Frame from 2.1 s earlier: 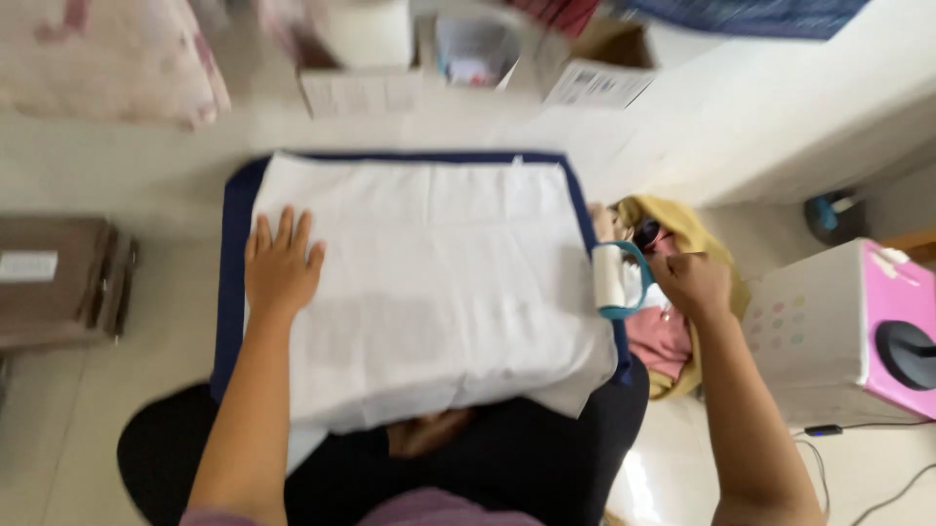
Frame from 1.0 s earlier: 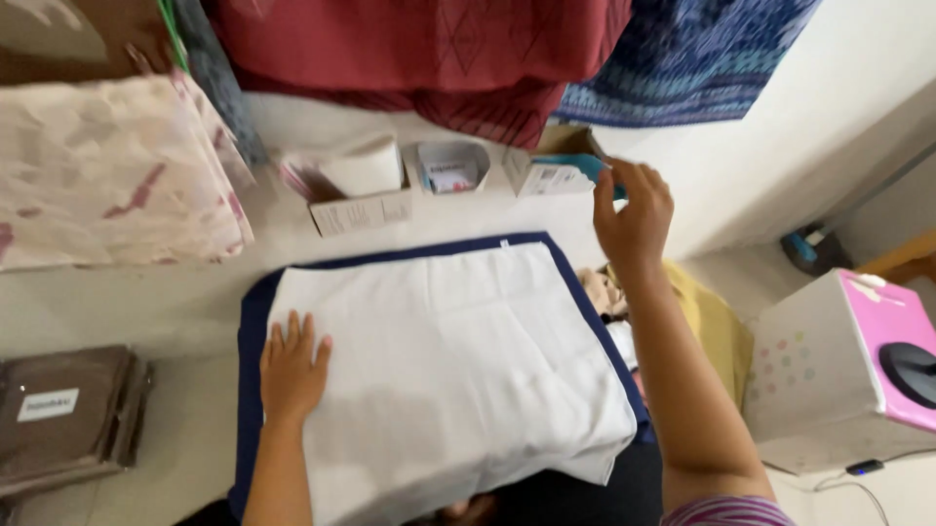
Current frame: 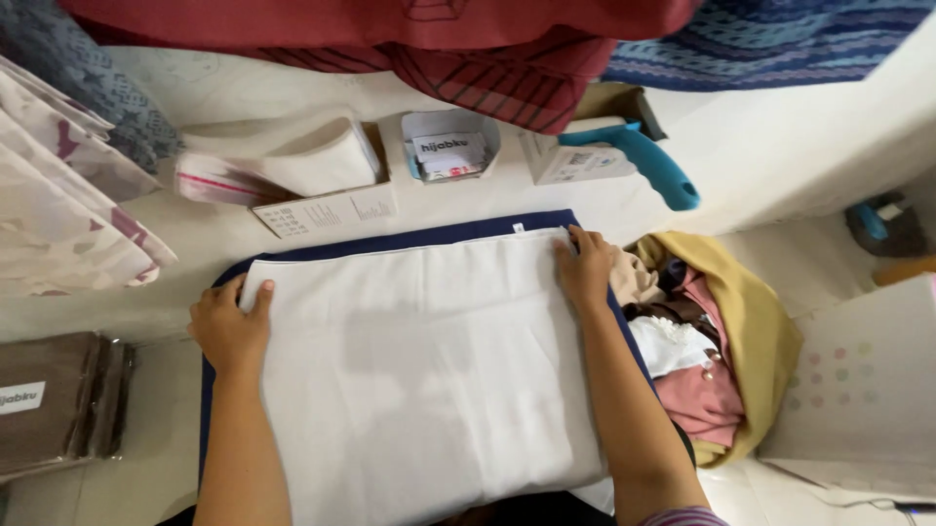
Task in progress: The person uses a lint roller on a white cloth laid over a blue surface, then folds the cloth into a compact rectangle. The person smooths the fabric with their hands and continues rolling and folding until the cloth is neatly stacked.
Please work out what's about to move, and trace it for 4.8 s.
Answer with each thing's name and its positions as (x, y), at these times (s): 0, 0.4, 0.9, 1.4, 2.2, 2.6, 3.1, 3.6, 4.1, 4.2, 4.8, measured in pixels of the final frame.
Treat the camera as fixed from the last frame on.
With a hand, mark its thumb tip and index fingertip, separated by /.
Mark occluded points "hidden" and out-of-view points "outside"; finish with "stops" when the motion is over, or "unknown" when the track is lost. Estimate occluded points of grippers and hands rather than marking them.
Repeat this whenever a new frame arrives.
white cloth: (427, 373) (435, 384) (442, 374) (426, 383) (434, 378) (441, 452) (443, 444) (439, 461) (440, 449) (438, 453) (443, 484)
left hand: (268, 284)/(244, 280) (256, 283)/(242, 285) (248, 277)/(238, 282) (241, 280)/(233, 282) (235, 275)/(227, 274) (188, 476)/(179, 475) outside (225, 452)/(228, 427) (249, 409)/(251, 400) (242, 409)/(242, 411) (167, 485)/(163, 479)
right hand: (559, 242)/(571, 226) (560, 244)/(572, 226) (567, 246)/(574, 238) (570, 246)/(568, 239) (594, 228)/(590, 222) (674, 379)/(662, 360) (644, 442)/(635, 442) (618, 366)/(618, 351) (598, 346)/(599, 337) (605, 340)/(607, 337) (713, 400)/(706, 398)

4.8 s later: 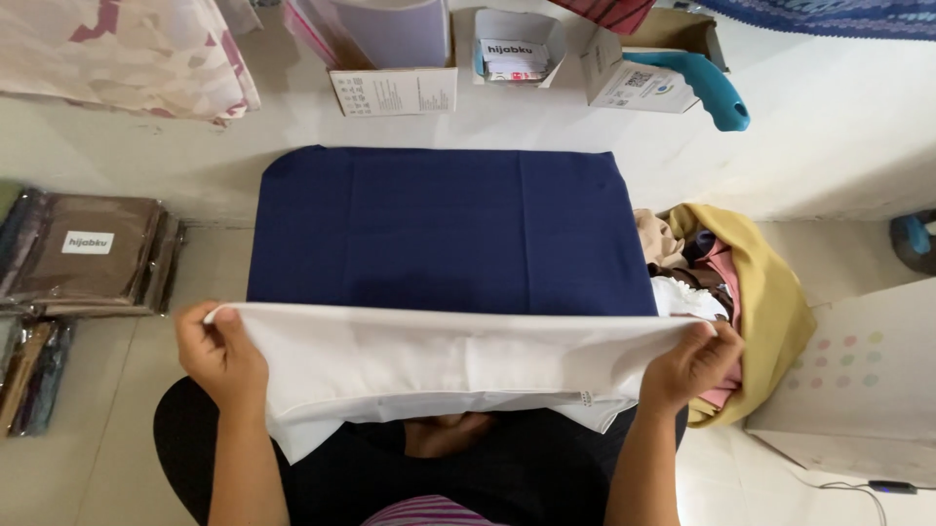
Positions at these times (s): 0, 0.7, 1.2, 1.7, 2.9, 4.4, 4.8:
white cloth: (453, 365) (458, 281) (448, 278) (446, 271) (452, 279) stops
lint roller with teal handle: (698, 76) (698, 76) (698, 76) (698, 76) (698, 76) (499, 231) (653, 237)
left hand: (224, 307)/(219, 307) (239, 152)/(237, 162) (302, 169)/(292, 176) (325, 191)/(305, 159) (357, 220)/(344, 181) (332, 216)/(337, 186) (331, 211)/(336, 183)
right hand: (716, 333)/(710, 332) (698, 178)/(696, 178) (609, 172)/(617, 181) (585, 177)/(606, 155) (736, 28)/(756, 38) (506, 206)/(531, 226) (667, 209)/(692, 241)

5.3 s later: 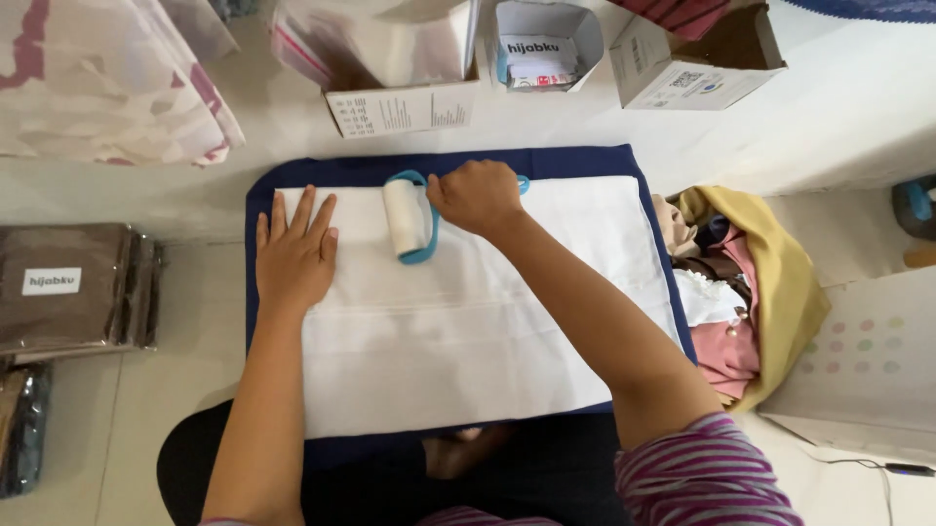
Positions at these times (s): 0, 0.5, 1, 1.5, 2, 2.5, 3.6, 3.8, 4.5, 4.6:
lint roller with teal handle: (431, 212) (632, 193) (523, 208) (474, 250) (671, 238) (409, 253) (785, 106) (831, 38) (762, 88) (762, 88)
left hand: (332, 234)/(332, 199) (335, 232)/(336, 196) (334, 232)/(337, 195) (333, 235)/(334, 199) (329, 230)/(328, 196) (329, 234)/(330, 201) (333, 229)/(334, 196) (337, 228)/(335, 193) (334, 230)/(317, 187) (310, 224)/(291, 182)
right hand: (428, 182)/(459, 200) (647, 169)/(672, 195) (536, 180)/(563, 200) (482, 222)/(510, 239) (692, 208)/(714, 243) (415, 226)/(444, 236) (834, 89)/(775, 156) (823, 51)/(807, 90) (831, 66)/(829, 92) (877, 136)/(855, 145)

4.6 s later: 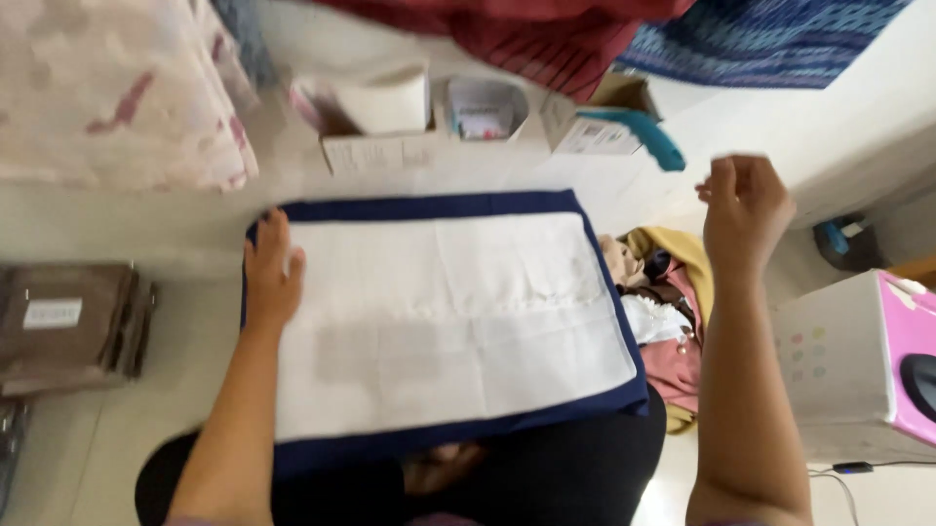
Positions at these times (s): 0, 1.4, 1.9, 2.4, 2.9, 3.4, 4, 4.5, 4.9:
white cloth: (446, 321) (458, 308) (447, 321) (450, 319) (443, 346) (448, 293) (435, 290) stops
left hand: (298, 250)/(284, 214) (270, 402)/(265, 397) (252, 386)/(250, 395) (237, 426)/(251, 408) (221, 482)/(238, 476) (238, 272)/(239, 276) (279, 269)/(256, 272) (275, 247)/(254, 248) (277, 278)/(245, 295)

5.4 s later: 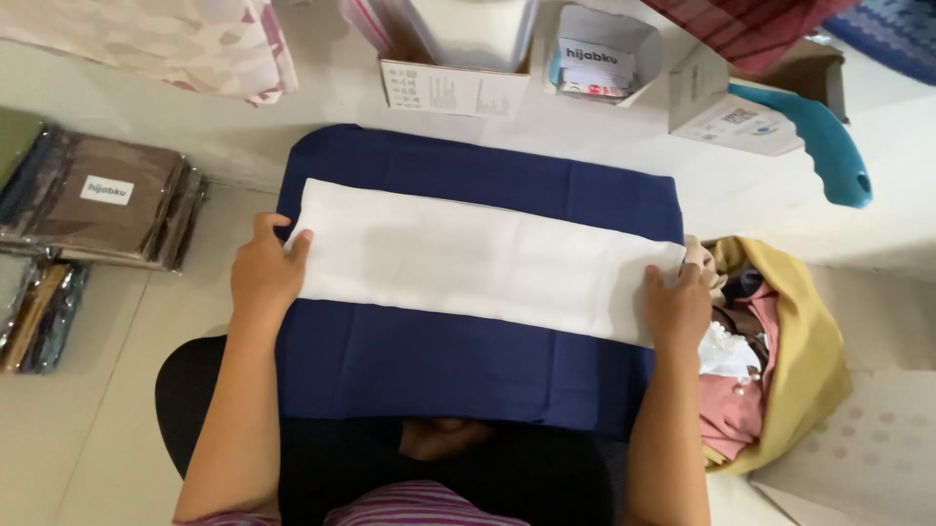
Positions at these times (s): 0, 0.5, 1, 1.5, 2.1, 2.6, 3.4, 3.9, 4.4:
white cloth: (480, 260) (475, 268) (472, 287) (465, 285) (466, 281) (466, 281) (474, 279) (468, 285) (570, 286)
left hand: (306, 235)/(284, 229) (308, 245)/(293, 228) (305, 275)/(286, 257) (348, 220)/(340, 200) (384, 240)/(383, 198) (365, 260)/(343, 220) (312, 252)/(287, 252) (318, 233)/(318, 218) (636, 277)/(624, 259)
right hand: (650, 267)/(679, 274) (661, 295)/(677, 307) (661, 318)/(673, 328) (608, 260)/(616, 248) (566, 269)/(575, 237) (565, 287)/(585, 252) (495, 256)/(499, 224) (485, 255)/(491, 226) (686, 288)/(630, 253)

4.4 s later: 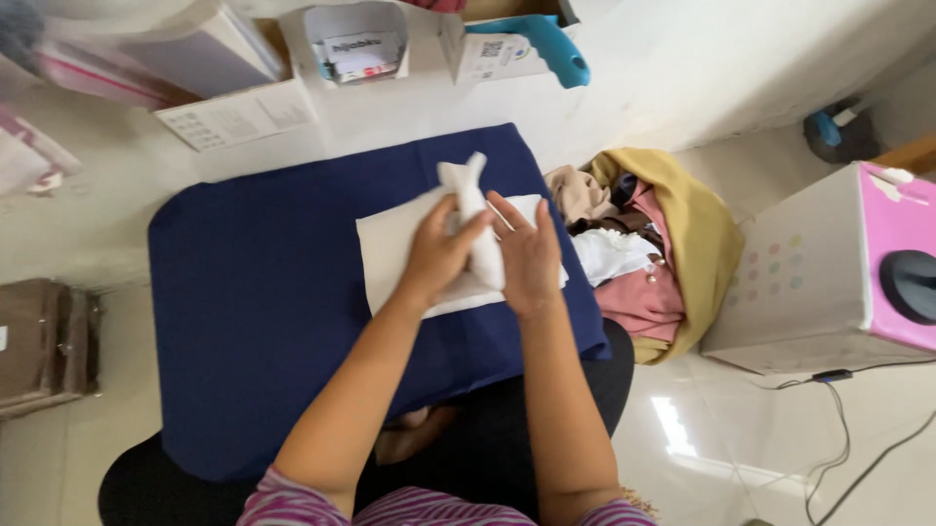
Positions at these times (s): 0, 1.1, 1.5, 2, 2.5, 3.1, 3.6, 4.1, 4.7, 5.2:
lint roller with teal handle: (541, 35) (541, 35) (541, 35) (541, 35) (541, 35) (541, 35) (541, 35) (541, 35) outside (468, 265)
left hand: (487, 212)/(478, 202) (437, 289)/(422, 238) (439, 305)/(422, 241) (405, 332)/(407, 287) (389, 324)/(403, 308) (436, 265)/(426, 233) (447, 269)/(416, 226) (448, 271)/(417, 226) (422, 248)/(399, 216) (397, 262)/(392, 234)
right hand: (542, 205)/(489, 196) (497, 240)/(486, 208) (485, 239)/(505, 205) (485, 239)/(508, 205) (484, 239)/(507, 205) (479, 243)/(484, 204) (488, 240)/(506, 206) (597, 128)/(619, 99) (592, 4)/outside (462, 234)/(494, 240)

